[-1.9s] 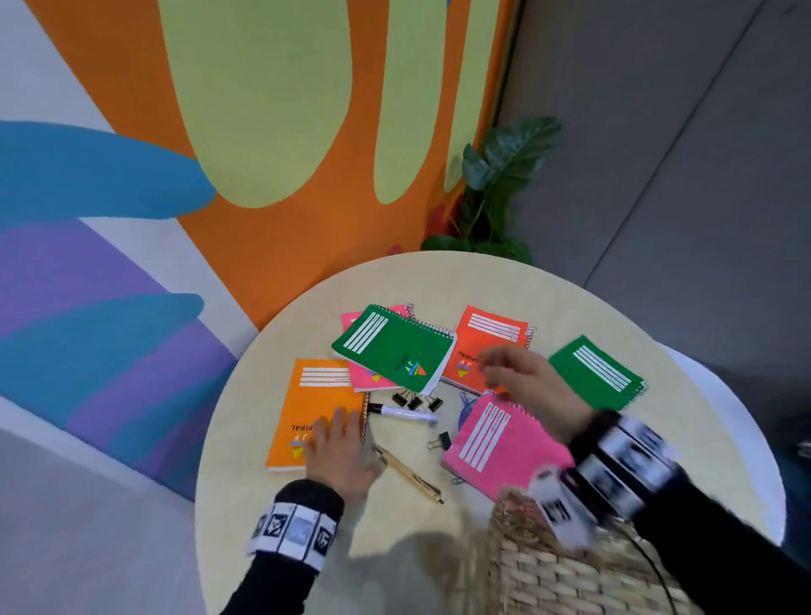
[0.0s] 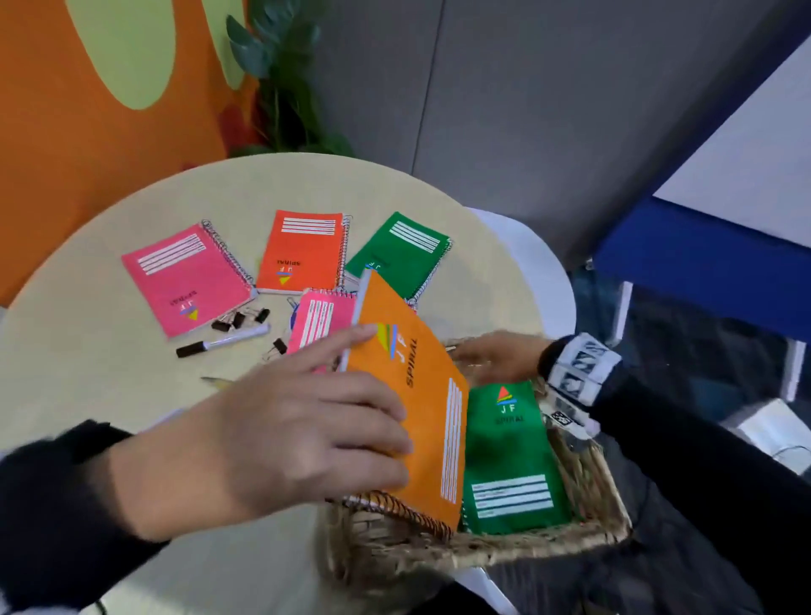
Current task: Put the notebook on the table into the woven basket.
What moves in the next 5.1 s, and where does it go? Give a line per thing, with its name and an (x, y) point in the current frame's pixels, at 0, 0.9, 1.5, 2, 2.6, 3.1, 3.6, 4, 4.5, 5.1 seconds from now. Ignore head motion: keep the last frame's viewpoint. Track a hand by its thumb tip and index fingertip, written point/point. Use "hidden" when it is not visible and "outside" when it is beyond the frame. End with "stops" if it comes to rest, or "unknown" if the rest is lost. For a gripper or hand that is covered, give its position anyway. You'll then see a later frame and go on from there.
light orange spiral notebook: (412, 399) (525, 460) (518, 459) stops
green spiral notebook: (509, 457) (456, 460) (456, 460) (456, 460) (456, 460) hidden hidden hidden hidden hidden
green spiral notebook: (399, 256) (399, 256) (399, 256) (395, 243) (520, 312) (511, 471) hidden hidden hidden hidden
pink spiral notebook: (319, 323) (362, 333) (338, 292) (251, 302) (259, 259) (372, 363) (492, 439) (486, 448) (414, 370) (414, 370)
pink spiral notebook: (188, 279) (188, 279) (188, 279) (188, 279) (188, 279) (188, 279) (188, 279) (188, 279) (182, 267) (168, 274)
red-orange spiral notebook: (304, 251) (304, 251) (304, 251) (304, 251) (304, 251) (304, 251) (304, 251) (304, 251) (304, 251) (289, 242)
left hand: (392, 476)/(394, 485) (343, 331)/(366, 283) (330, 269)/(326, 265) (219, 306)/(220, 298) (209, 269)/(194, 267) (320, 377)/(321, 340) (373, 372)/(361, 331) (243, 323)/(236, 301) (210, 304)/(241, 260) (180, 254)/(202, 255)
right hand: (463, 388)/(445, 365) (533, 430)/(533, 437) (435, 261)/(435, 264) (407, 275)/(409, 275) (576, 265)/(536, 256) (460, 397)/(428, 391) (524, 426)/(501, 392) (526, 445)/(532, 455) (368, 257)/(382, 246) (295, 254)/(306, 252)

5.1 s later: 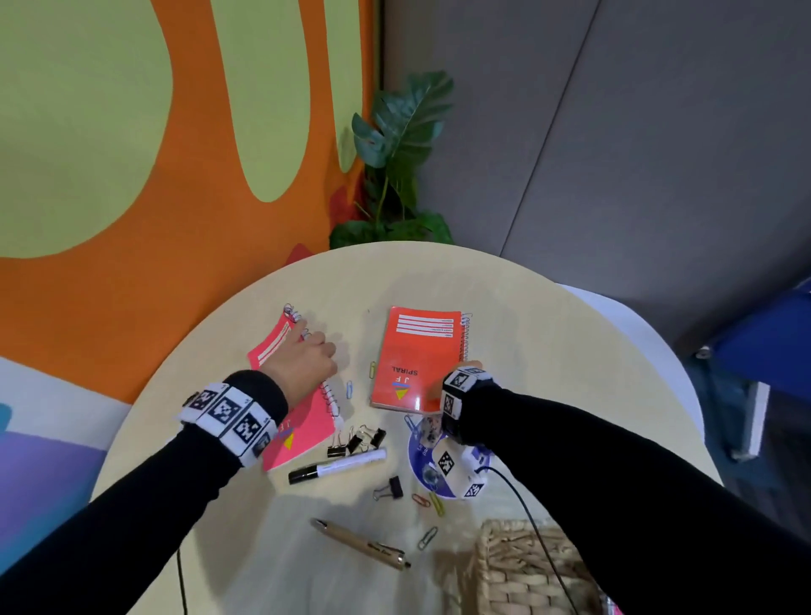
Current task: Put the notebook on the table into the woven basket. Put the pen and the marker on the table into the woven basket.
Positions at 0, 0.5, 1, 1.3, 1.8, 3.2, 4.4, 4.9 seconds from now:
pink spiral notebook: (294, 393) (277, 376) outside outside outside outside stops
red-orange spiral notebook: (418, 359) (475, 355) outside outside outside hidden hidden hidden
tan wooden pen: (361, 544) (361, 544) (361, 544) (361, 544) (361, 544) (315, 582) (502, 611) outside
white marker with black cap: (337, 465) (337, 465) (337, 465) (337, 465) (337, 465) (316, 479) outside outside
left hand: (308, 369)/(326, 367) (232, 368)/(257, 349) (341, 612)/(348, 592) outside outside outside outside outside
right hand: (431, 382)/(439, 374) (515, 356)/(514, 363) outside outside outside (331, 470)/(335, 456) (575, 614)/(570, 600) outside/(652, 606)

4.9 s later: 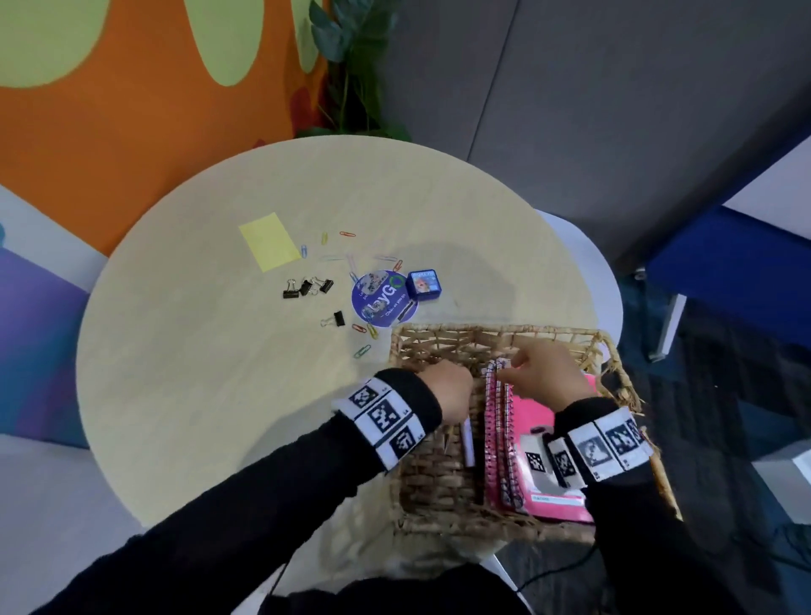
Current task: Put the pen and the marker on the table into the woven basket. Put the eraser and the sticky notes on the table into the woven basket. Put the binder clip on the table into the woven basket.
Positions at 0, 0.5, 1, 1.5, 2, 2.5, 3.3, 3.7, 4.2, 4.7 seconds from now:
blue cube eraser: (423, 284) (423, 284) (423, 284) (413, 285) (439, 251) (421, 405) (424, 434) stops
yellow sticky notes: (270, 241) (270, 241) (270, 241) (277, 237) (278, 256) (282, 221) (483, 344) (467, 344) (434, 363) (434, 363)
left hand: (458, 397)/(451, 410) (455, 432)/(456, 418) (377, 290)/(377, 292) (251, 238)/(265, 223) (265, 236)/(291, 227) (270, 224)/(266, 218) (438, 350)/(490, 328) (429, 343)/(453, 341) (382, 297)/(390, 293) (337, 324)/(337, 315)
right hand: (499, 369)/(508, 363) (520, 387)/(526, 386) (438, 263)/(433, 244) (416, 300)/(413, 269) (436, 272)/(432, 238) (421, 424)/(419, 384) (531, 446)/(532, 406) (620, 482)/(593, 431) (535, 379)/(523, 369) (359, 256)/(357, 251)

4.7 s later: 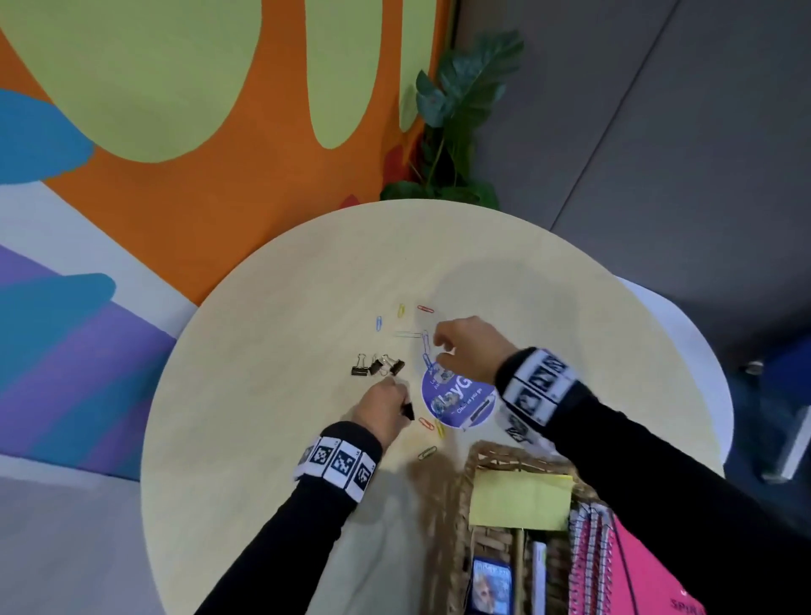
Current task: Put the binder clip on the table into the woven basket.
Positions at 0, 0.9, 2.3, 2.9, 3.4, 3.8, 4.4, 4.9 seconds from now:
black binder clip: (408, 411) (413, 469) hidden hidden hidden hidden hidden hidden
black binder clip: (397, 366) (476, 432) hidden hidden hidden hidden hidden hidden
black binder clip: (359, 370) (359, 370) (359, 370) (357, 373) (358, 385) (422, 421) hidden hidden
black binder clip: (375, 366) (375, 366) (375, 366) (375, 366) (388, 362) (510, 509) hidden hidden
left hand: (404, 418)/(405, 406) (419, 485)/(413, 469) (495, 450)/(495, 448) (352, 377)/(361, 370) (359, 392)/(363, 384) (428, 433)/(428, 420) (521, 543)/(523, 528) (514, 542)/(508, 543)
right hand: (441, 355)/(438, 345) (477, 436)/(465, 425) (585, 543)/(582, 530) (395, 356)/(390, 339) (391, 358)/(385, 358) (510, 514)/(493, 503) (551, 543)/(548, 502) (592, 605)/(584, 570)

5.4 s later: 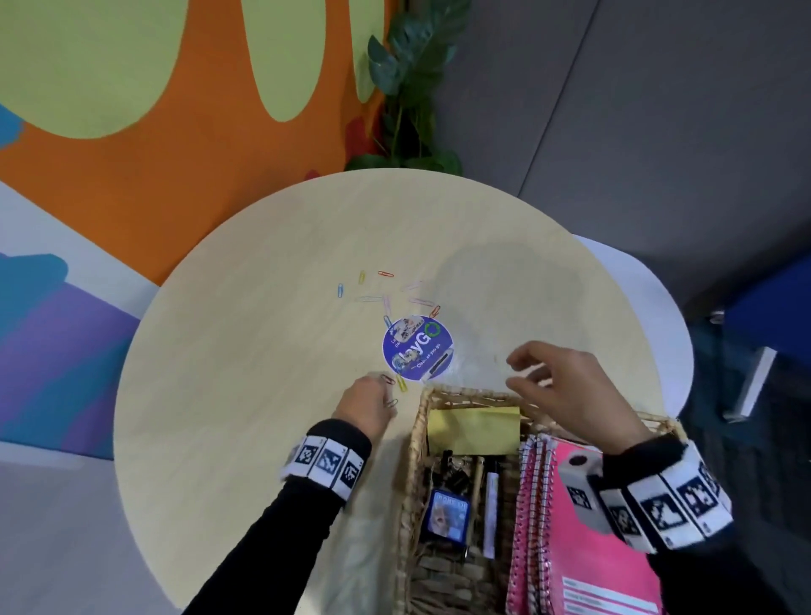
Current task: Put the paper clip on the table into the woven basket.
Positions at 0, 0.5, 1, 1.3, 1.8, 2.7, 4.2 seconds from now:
green paper clip: (390, 403) (414, 410) (447, 420) hidden hidden hidden hidden
orange paper clip: (435, 311) (434, 311) (460, 343) (480, 368) (527, 425) hidden hidden
red paper clip: (387, 378) (387, 378) (387, 378) (387, 378) (387, 378) (387, 378) (401, 370)
left hand: (392, 408)/(389, 406) (382, 401)/(390, 396) (445, 419)/(444, 417) (458, 510)/(470, 518) (446, 567)/(443, 555) (333, 482)/(346, 475) (403, 375)/(401, 372)
right hand: (509, 382)/(507, 370) (438, 305)/(438, 306) (433, 309)/(432, 309) (451, 297)/(451, 299) (536, 433)/(531, 427) (451, 544)/(442, 541) (421, 294)/(426, 296)

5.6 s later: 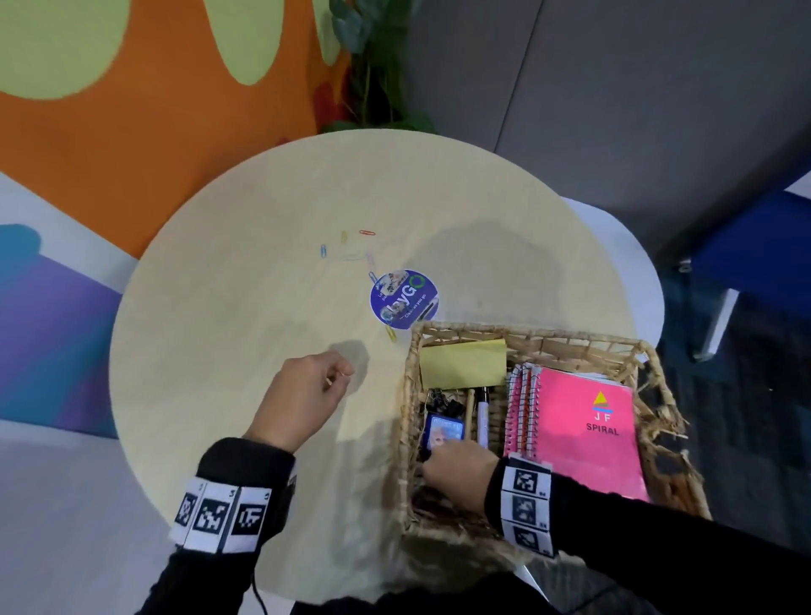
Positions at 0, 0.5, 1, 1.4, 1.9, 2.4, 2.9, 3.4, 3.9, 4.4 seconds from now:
left hand: (344, 376)/(351, 374) (385, 329)/(395, 321) (377, 325)/(385, 325) (381, 330)/(390, 322) (441, 402)/(444, 398) (432, 449)/(431, 463) (401, 388)/(409, 387) (343, 371)/(352, 367) (380, 312)/(390, 303) (378, 312)/(385, 309)
right hand: (449, 475)/(438, 470) (447, 432)/(445, 428) (455, 282)/(453, 281) (413, 294)/(408, 297) (423, 272)/(420, 276) (515, 323)/(513, 319) (465, 457)/(459, 460) (450, 458)/(447, 456) (443, 274)/(442, 280) (391, 234)/(394, 233)

